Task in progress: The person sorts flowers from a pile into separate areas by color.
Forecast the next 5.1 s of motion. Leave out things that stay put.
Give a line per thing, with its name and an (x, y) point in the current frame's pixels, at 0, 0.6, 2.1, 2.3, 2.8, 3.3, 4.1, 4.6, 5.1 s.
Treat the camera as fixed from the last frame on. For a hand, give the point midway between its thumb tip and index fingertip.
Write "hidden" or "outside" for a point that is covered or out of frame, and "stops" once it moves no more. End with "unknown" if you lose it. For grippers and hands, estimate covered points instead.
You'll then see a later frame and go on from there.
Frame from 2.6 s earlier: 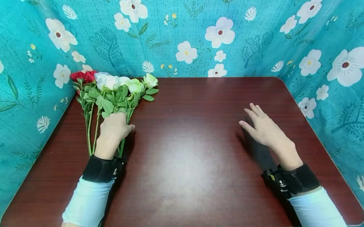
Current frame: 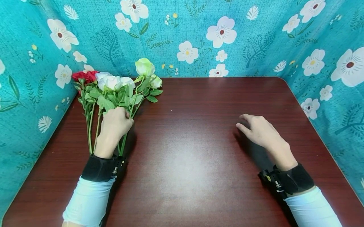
large pale green rose with short stem: (134, 102) (137, 102) (173, 100) (178, 100) (189, 101) (197, 103) (200, 104) (201, 104) (205, 105)
left hand: (121, 121) (124, 119) (166, 115) (172, 115) (184, 117) (190, 121) (193, 123) stops
right hand: (234, 122) (233, 122) (212, 116) (208, 117) (196, 116) (193, 116) (194, 117) (195, 117) (199, 117)

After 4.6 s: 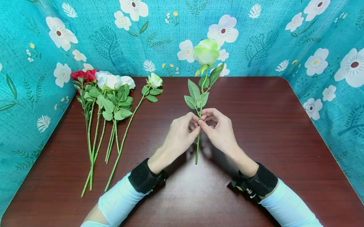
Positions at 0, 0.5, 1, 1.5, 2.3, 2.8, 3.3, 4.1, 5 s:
large pale green rose with short stem: (201, 105) (205, 106) (219, 105) (243, 113) (272, 125) (278, 129) stops
small pale green rose with long stem: (129, 127) (129, 127) (129, 127) (129, 127) (129, 127) (130, 129) (131, 131) (134, 130) (154, 122)
left hand: (195, 124) (193, 124) (173, 118) (146, 116) (132, 127) (126, 128) (123, 131) (126, 131) (146, 123)
right hand: (196, 118) (199, 118) (215, 115) (240, 119) (268, 128) (274, 133) (272, 133) (273, 129) (240, 119)

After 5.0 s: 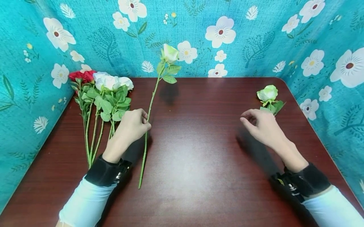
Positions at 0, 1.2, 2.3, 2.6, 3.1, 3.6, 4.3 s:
small pale green rose with long stem: (148, 117) (190, 110) (198, 116) (200, 116) (200, 116) (201, 120) (219, 123)
left hand: (143, 121) (184, 123) (193, 129) (195, 131) (196, 131) (197, 134) (181, 135)
right hand: (236, 119) (193, 111) (193, 113) (194, 112) (194, 113) (195, 115) (213, 117)

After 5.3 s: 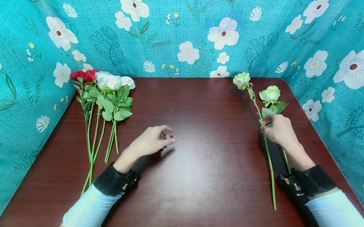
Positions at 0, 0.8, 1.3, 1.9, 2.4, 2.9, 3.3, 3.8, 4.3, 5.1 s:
small pale green rose with long stem: (265, 136) (275, 141) (274, 141) (277, 142) (279, 142) (276, 143) stops
left hand: (170, 136) (166, 136) (165, 136) (165, 136) (156, 133) (145, 130) (133, 125) (115, 125) (106, 128) (106, 132)
right hand: (258, 124) (268, 130) (269, 132) (271, 135) (274, 134) (271, 133) (268, 126) (262, 123) stops

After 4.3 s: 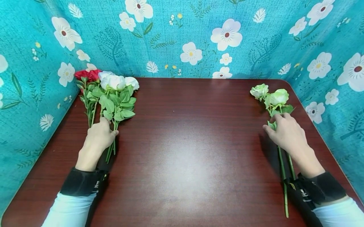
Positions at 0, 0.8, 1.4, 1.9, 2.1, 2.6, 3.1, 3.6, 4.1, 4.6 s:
white rose with short stem: (115, 113) (115, 113) (114, 112) (120, 107) (126, 105) (145, 103) (165, 102) (181, 103) (195, 105) (203, 108)
left hand: (109, 128) (109, 132) (107, 129) (115, 125) (121, 123) (141, 122) (161, 122) (177, 124) (189, 127) (197, 131)
right hand: (263, 125) (263, 126) (263, 126) (258, 126) (254, 125) (242, 122) (226, 120) (213, 121) (202, 116) (200, 116)

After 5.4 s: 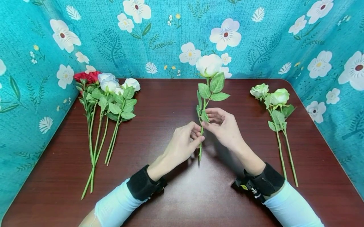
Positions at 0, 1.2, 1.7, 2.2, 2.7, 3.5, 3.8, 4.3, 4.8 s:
white rose with short stem: (204, 109) (225, 112) (237, 118) (241, 125) (241, 129) stops
left hand: (198, 135) (186, 135) (176, 136) (167, 133) (161, 132) (151, 125) (142, 117) (130, 118) (125, 121)
right hand: (198, 117) (219, 119) (232, 124) (236, 128) (236, 132) (243, 129) (245, 123) (237, 116) (225, 118)

